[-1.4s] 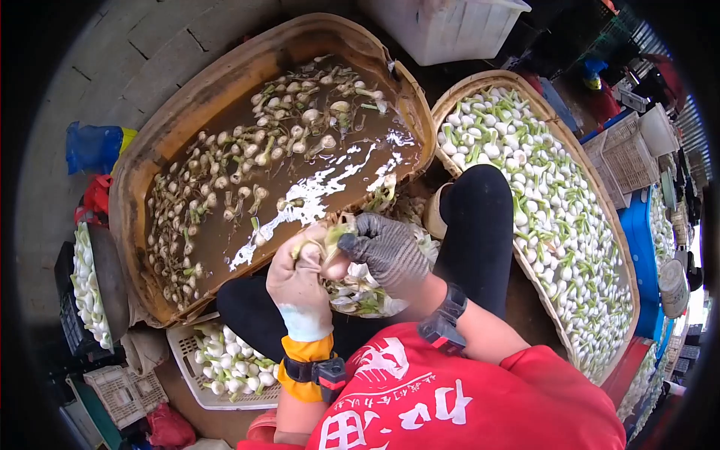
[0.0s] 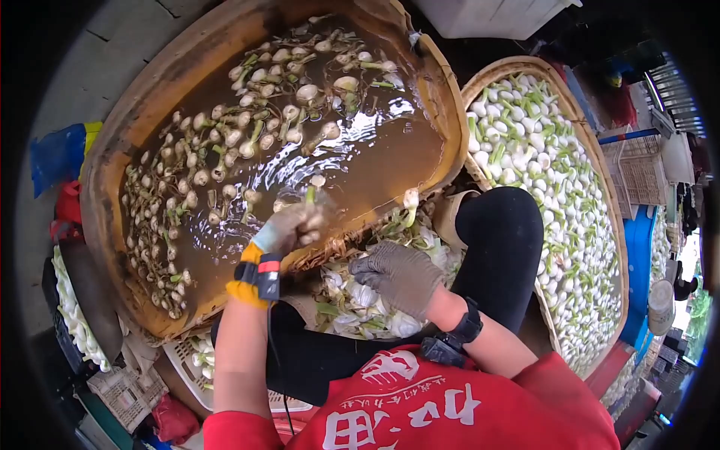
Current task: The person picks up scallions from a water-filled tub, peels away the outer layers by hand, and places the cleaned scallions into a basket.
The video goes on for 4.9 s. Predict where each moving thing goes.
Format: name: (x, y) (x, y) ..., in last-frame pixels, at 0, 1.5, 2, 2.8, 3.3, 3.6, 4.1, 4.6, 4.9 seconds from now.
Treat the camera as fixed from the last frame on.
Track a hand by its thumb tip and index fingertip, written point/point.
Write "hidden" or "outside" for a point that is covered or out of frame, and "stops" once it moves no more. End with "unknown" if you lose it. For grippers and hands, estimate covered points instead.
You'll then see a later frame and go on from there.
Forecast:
white scallion bulb with green stem: (309, 216) (374, 359) (629, 249) hidden hidden hidden hidden hidden hidden
white scallion bulb with green stem: hidden (330, 232) (330, 232) (339, 222) (357, 315) (362, 359) (372, 365) (372, 342) (356, 338)
left hand: (302, 209)/(314, 216) (363, 343)/(378, 329) (331, 287)/(338, 276) (310, 206)/(360, 213) (332, 315)/(375, 304) (349, 368)/(385, 350) (371, 364)/(386, 349) (370, 362)/(349, 319) (362, 360)/(355, 321)
right hand: (365, 280)/(357, 268) (365, 354)/(370, 329) (493, 286)/(528, 256) (399, 265)/(397, 247) (385, 335)/(383, 318) (474, 226)/(475, 219) (372, 374)/(380, 355) (402, 356)/(407, 336) (386, 354)/(382, 333)

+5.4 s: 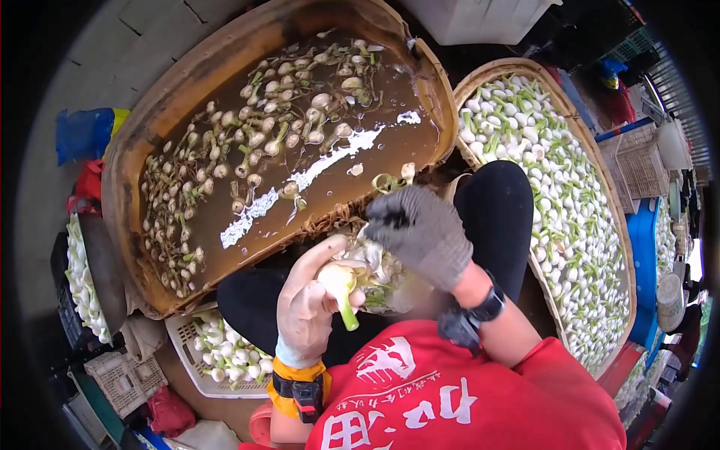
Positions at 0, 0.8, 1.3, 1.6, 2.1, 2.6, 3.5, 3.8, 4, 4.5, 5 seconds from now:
white scallion bulb with green stem: (339, 285) (327, 273) (444, 166) hidden hidden hidden hidden hidden hidden hidden hidden
white scallion bulb with green stem: (291, 191) (291, 191) (291, 191) (291, 191) (321, 185) (336, 231) (329, 271) (330, 274) (333, 269) (347, 308) (369, 303)
left hand: (316, 278)/(337, 243) (316, 276)/(326, 259) (376, 182)/(378, 164) (314, 198)/(320, 193) (316, 178)/(325, 185) (300, 219)/(357, 217) (294, 266)/(338, 259) (303, 254)/(356, 249) (303, 257)/(356, 247) (311, 282)/(366, 294) (350, 281)/(375, 291)
right hand: (370, 235)/(373, 218) (348, 292)/(345, 269) (366, 262)/(370, 256) (387, 257)/(377, 248) (372, 239)/(382, 238) (359, 248)/(346, 217) (374, 294)/(363, 273) (358, 295)/(339, 283) (364, 286)/(350, 271) (382, 151)/(385, 147) (368, 273)/(377, 255)

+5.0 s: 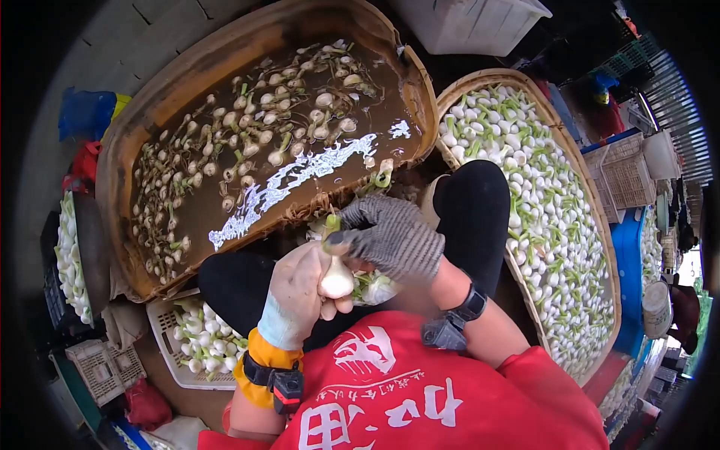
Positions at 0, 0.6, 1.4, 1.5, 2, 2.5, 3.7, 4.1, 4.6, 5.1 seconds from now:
white scallion bulb with green stem: (335, 273) (330, 256) (481, 134) (515, 115) hidden hidden hidden hidden hidden hidden
white scallion bulb with green stem: hidden hidden hidden hidden (286, 187) (314, 201) (295, 238) (307, 275) (331, 284) (347, 258)
left hand: (317, 249)/(343, 265) (293, 230)/(303, 221) (320, 216)/(322, 210) (309, 225)/(310, 213) (276, 173)/(281, 181) (289, 163)/(317, 186) (281, 237)/(300, 222) (306, 267)/(313, 230) (306, 254)/(322, 250) (289, 239)/(296, 232)
right hand: (335, 242)/(346, 230) (371, 264)/(371, 254) (507, 140)/(468, 117) (528, 135)/(483, 105) (349, 181)/(345, 186) (336, 200)/(327, 185) (309, 259)/(311, 248) (377, 144)/(381, 147) (314, 265)/(339, 244) (343, 250)/(347, 226)

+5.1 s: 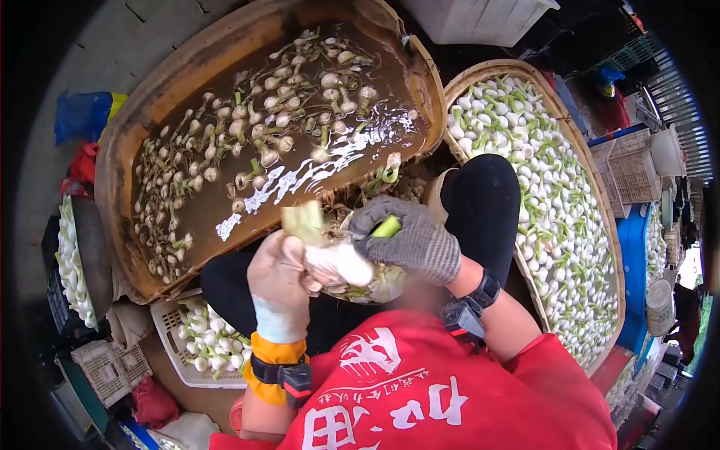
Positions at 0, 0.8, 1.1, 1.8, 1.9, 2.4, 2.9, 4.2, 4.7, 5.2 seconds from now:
white scallion bulb with green stem: (319, 152) (319, 152) (348, 164) (335, 210) (333, 217) (329, 271) (357, 281) (390, 215) hidden hidden
left hand: (296, 243)/(303, 234) (325, 143)/(315, 144) (350, 147)/(353, 151) (304, 180)/(338, 190) (299, 185)/(337, 197) (287, 240)/(354, 244) (341, 270)/(354, 264) (345, 250)/(328, 216) (143, 288)/(145, 286) (251, 199)/(255, 201)
right hand: (354, 254)/(357, 228) (365, 203)/(367, 201) (364, 190)/(360, 181) (355, 220)/(354, 208) (353, 224)/(355, 214) (359, 233)/(361, 218) (333, 251)/(359, 235) (404, 209)/(399, 184) (384, 263)/(390, 245) (378, 217)/(367, 200)

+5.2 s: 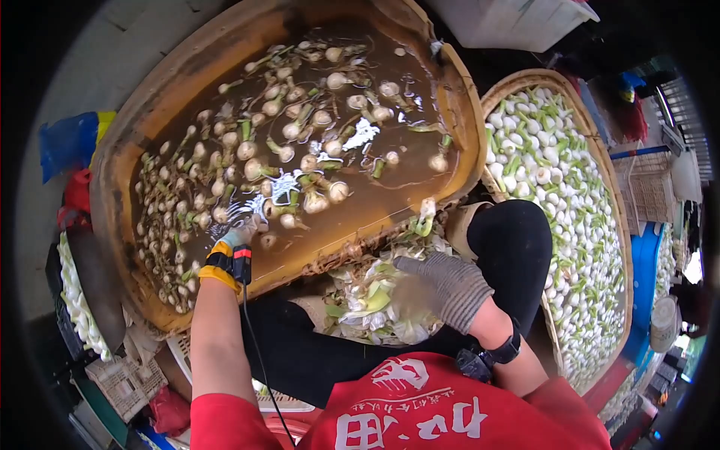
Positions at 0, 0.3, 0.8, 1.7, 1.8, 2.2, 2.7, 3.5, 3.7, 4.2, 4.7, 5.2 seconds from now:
white scallion bulb with green stem: (257, 225) (308, 231) (367, 317) (379, 404) (381, 410) (395, 378) (403, 377) hidden hidden hidden hidden hidden
white scallion bulb with green stem: hidden hidden hidden hidden hidden (418, 366) (418, 366) (418, 366) (443, 180) (428, 254) (439, 433) outside
left hand: (260, 223)/(264, 223) (301, 211)/(319, 217) (329, 308)/(366, 302) (373, 399)/(393, 375) (367, 397)/(400, 382) (388, 381)/(382, 358) (352, 371)/(363, 362) (379, 192)/(369, 182) (396, 187)/(389, 175) (336, 207)/(395, 219) (357, 312)/(375, 329) (382, 422)/(404, 384)
right hand: (414, 291)/(402, 270) (393, 309)/(384, 298) (392, 330)/(380, 313) (413, 334)/(409, 313) (413, 347)/(405, 323) (376, 363)/(403, 334) (408, 377)/(404, 342) (414, 306)/(417, 281) (416, 268)/(420, 262) (428, 276)/(423, 254) (401, 334)/(404, 322) (465, 257)/(472, 251)

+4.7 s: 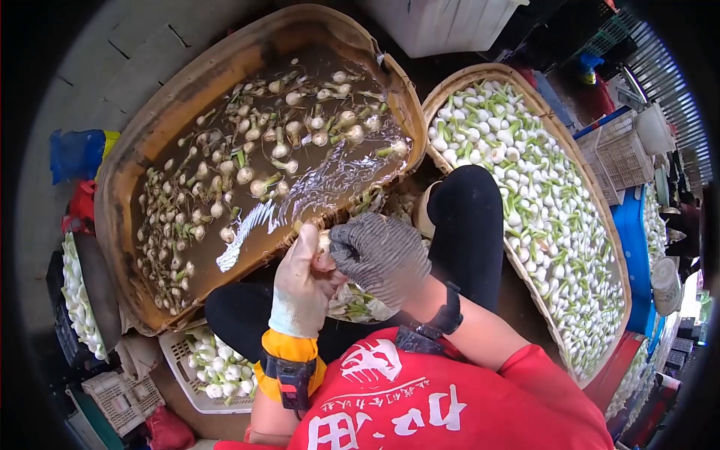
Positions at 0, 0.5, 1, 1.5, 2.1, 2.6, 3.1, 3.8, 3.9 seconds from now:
white scallion bulb with green stem: (322, 241) (306, 332) (331, 340) (334, 319) (329, 339) (322, 278) hidden hidden hidden
white scallion bulb with green stem: (260, 188) (260, 188) (260, 188) (260, 188) (260, 188) (260, 188) (260, 188) (298, 200) (296, 197)
left hand: (299, 228)/(318, 250) (310, 306)/(341, 289) (327, 290)/(343, 283) (327, 282)/(338, 288) (313, 299)/(317, 282) (316, 300)/(296, 265) (314, 248)/(313, 237) (293, 179)/(305, 182) (289, 172)/(308, 175)
right hand: (340, 253)/(341, 242) (369, 165)/(380, 168) (329, 270)/(340, 254) (323, 278)/(329, 258) (325, 297)/(333, 269) (371, 241)/(369, 214) (378, 231)/(374, 215) (346, 217)/(339, 210) (338, 225)/(331, 217)

